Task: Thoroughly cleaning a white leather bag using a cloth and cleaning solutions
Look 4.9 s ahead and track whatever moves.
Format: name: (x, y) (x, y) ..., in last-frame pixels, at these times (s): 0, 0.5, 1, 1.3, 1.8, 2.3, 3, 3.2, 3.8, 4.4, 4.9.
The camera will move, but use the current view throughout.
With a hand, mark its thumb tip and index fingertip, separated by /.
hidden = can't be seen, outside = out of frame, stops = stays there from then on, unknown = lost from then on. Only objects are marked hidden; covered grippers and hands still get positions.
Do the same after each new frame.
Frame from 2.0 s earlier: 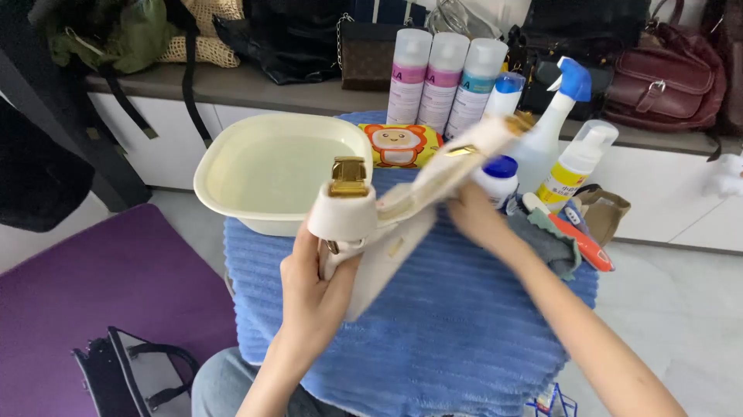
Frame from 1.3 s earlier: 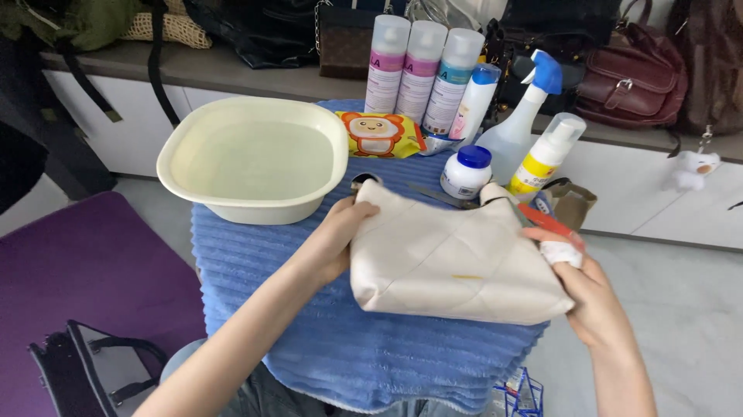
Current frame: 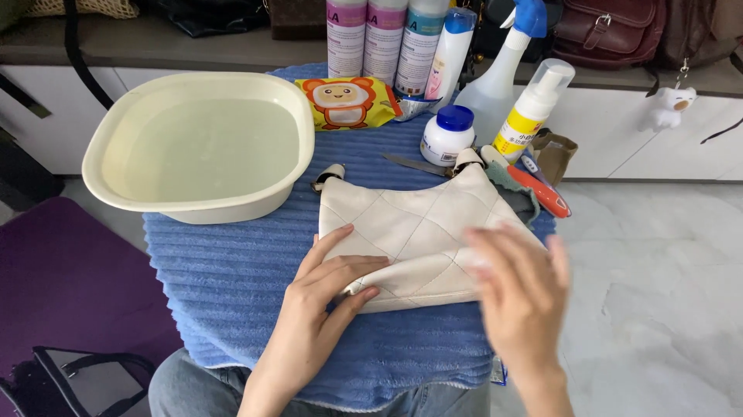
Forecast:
white cleaning wipe: (476, 264) (343, 299) (518, 261) (450, 240) (437, 260) (467, 257) (512, 252) (523, 230) (380, 279) (386, 278) (418, 302)
left hand: (374, 288)/(388, 266) (361, 287)/(374, 257) (375, 293)/(382, 274) (376, 297)/(382, 276) (375, 305)/(380, 280) (375, 300)/(377, 273) (372, 297)/(372, 272) (371, 295)/(373, 272) (364, 294)/(369, 267) (381, 268)/(392, 265) (352, 251)/(365, 265)
right hand: (487, 262)/(472, 235) (345, 300)/(325, 258) (532, 254)/(515, 229) (439, 254)/(442, 205) (457, 268)/(424, 246) (465, 236)/(485, 261) (513, 254)/(494, 248) (547, 253)/(516, 238) (362, 289)/(354, 242) (407, 303)/(416, 242) (467, 301)/(491, 303)

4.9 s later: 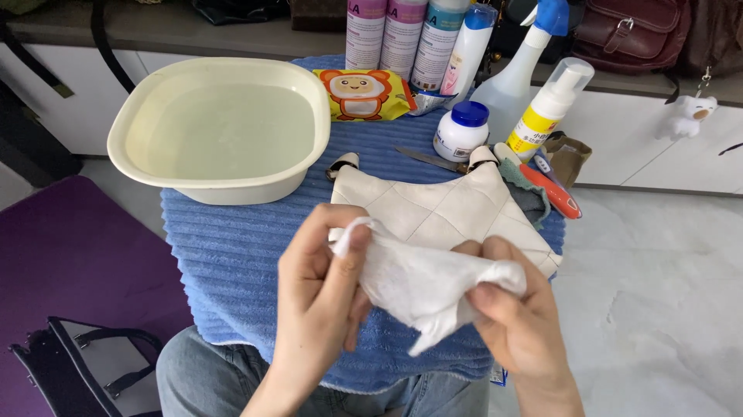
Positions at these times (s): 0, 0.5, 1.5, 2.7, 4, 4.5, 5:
white cleaning wipe: (424, 284) (375, 296) (522, 262) (477, 233) (371, 223) (487, 238) (370, 230)
left hand: (362, 230)/(374, 244) (321, 215)/(345, 222) (409, 353)/(412, 248) (367, 257)/(379, 255) (351, 241)/(362, 238) (355, 242)/(362, 234) (351, 245)/(356, 249)
right hand: (472, 287)/(495, 291) (472, 364)/(458, 296) (617, 226)/(626, 224) (477, 266)/(501, 242) (345, 304)/(357, 236) (467, 292)/(488, 232) (345, 339)/(353, 254)

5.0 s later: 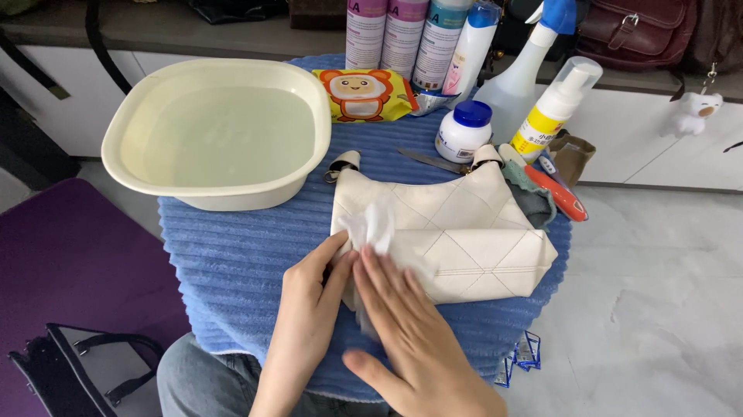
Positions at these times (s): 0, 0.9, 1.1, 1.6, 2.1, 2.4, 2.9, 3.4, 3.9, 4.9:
white cleaning wipe: (371, 241) (383, 237) (453, 240) (428, 212) (448, 239) (468, 235) (390, 246) (494, 240) (375, 254) (354, 297)
left hand: (352, 255)/(357, 258) (354, 257)/(364, 246) (351, 254)/(366, 249) (352, 259)/(362, 241) (350, 264)/(361, 248) (353, 269)/(366, 250) (348, 269)/(361, 251) (352, 271)/(365, 255) (350, 270)/(357, 247) (350, 270)/(357, 252)
right hand: (346, 355)/(354, 265) (378, 319)/(383, 251) (440, 297)/(448, 241) (392, 255)/(403, 205) (461, 262)/(451, 232) (493, 249)/(480, 239) (382, 278)/(366, 237) (492, 277)/(501, 242) (351, 303)/(349, 229) (401, 262)/(378, 247)

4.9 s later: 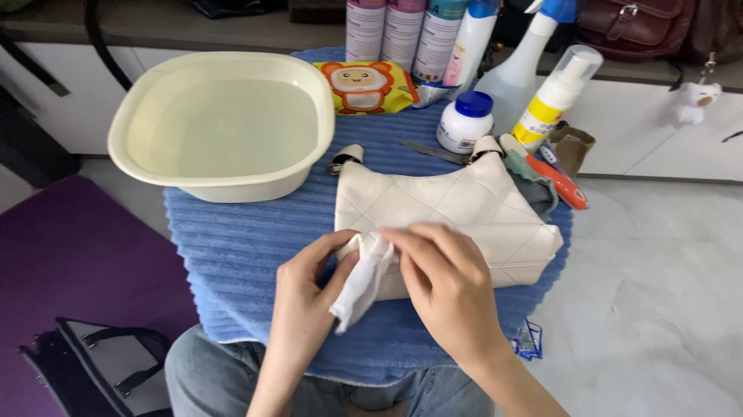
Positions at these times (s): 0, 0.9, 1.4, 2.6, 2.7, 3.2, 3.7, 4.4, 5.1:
white quilted leather bag: (441, 232) (450, 235) (494, 235) (459, 264) (454, 267) (399, 273) (460, 307) (464, 156) (416, 201)
white cleaning wipe: (362, 280) (564, 266) (617, 311) (564, 361) (544, 370) (514, 297) (672, 282) (570, 199) (465, 198)
left hand: (357, 255)/(364, 238) (363, 260)/(370, 241) (420, 307)/(370, 253) (536, 388)/(473, 300) (505, 382)/(466, 312) (378, 385)/(379, 328) (423, 376)/(436, 395) (392, 261)/(414, 217) (447, 185)/(461, 152)
right hand: (407, 246)/(384, 231) (585, 259)/(575, 245) (618, 291)/(635, 278) outside/(520, 414) (469, 415)/outside (518, 270)/(519, 269) (573, 294)/(590, 264) (523, 207)/(534, 130) (461, 194)/(502, 160)

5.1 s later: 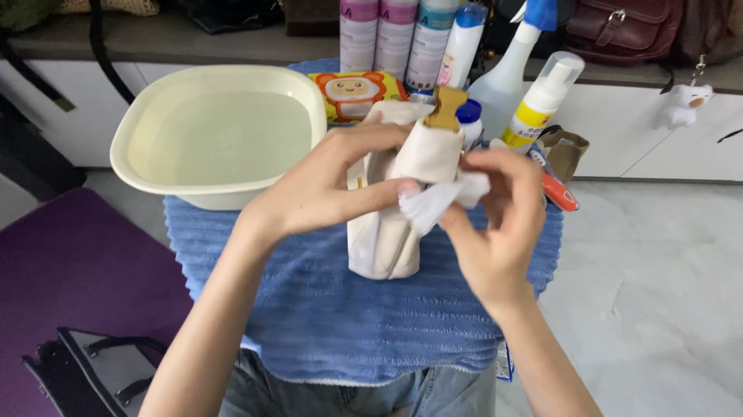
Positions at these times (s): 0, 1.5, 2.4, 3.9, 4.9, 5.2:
white quilted leather bag: (392, 203) (385, 201) (377, 204) (396, 206) (392, 197) (391, 193)
white cleaning wipe: (441, 199) (389, 279) (358, 288) (541, 189) (374, 171) (357, 230)
left hand: (417, 186)/(434, 155) (375, 156)/(396, 127) (366, 155)/(376, 161) (325, 150)/(294, 146) (306, 139)/(297, 117) (294, 136)/(292, 132)
right hand: (437, 195)/(474, 162) (404, 285)/(396, 281) (372, 294)/(367, 294) (514, 163)/(524, 138) (375, 193)/(368, 151) (368, 252)/(347, 242)

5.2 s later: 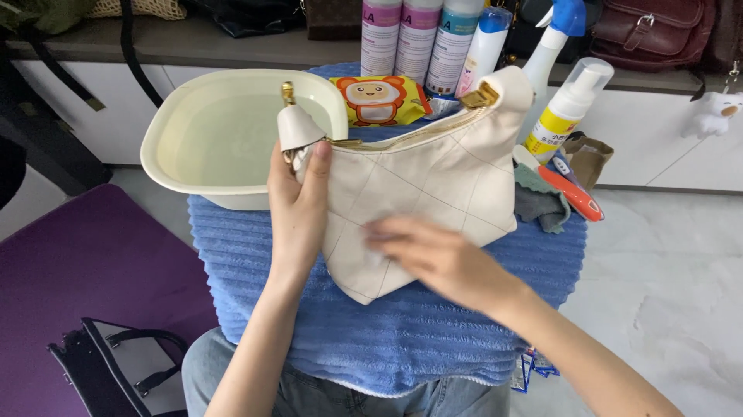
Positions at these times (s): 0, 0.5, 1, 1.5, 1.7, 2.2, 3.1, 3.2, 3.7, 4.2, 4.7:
white cleaning wipe: (377, 235) (399, 250) (418, 264) (398, 232) (420, 260) (442, 255) (405, 249) (404, 249) (403, 277) (407, 290) (412, 269)
left hand: (319, 141)/(316, 136) (320, 143)/(315, 136) (324, 144)/(313, 130) (338, 152)/(311, 128) (337, 155)/(311, 127) (336, 158)/(309, 124) (340, 212)/(285, 161) (344, 227)/(295, 179) (384, 262)/(374, 267) (393, 258)/(388, 259) (431, 291)/(384, 207)
right hand: (388, 258)/(368, 247) (349, 211)/(326, 198) (411, 278)/(406, 276) (377, 243)/(369, 225) (403, 272)/(391, 267) (434, 262)/(418, 252) (421, 236)/(409, 233) (421, 236)/(409, 232) (442, 276)/(409, 237) (400, 279)/(415, 274) (449, 245)/(432, 241)

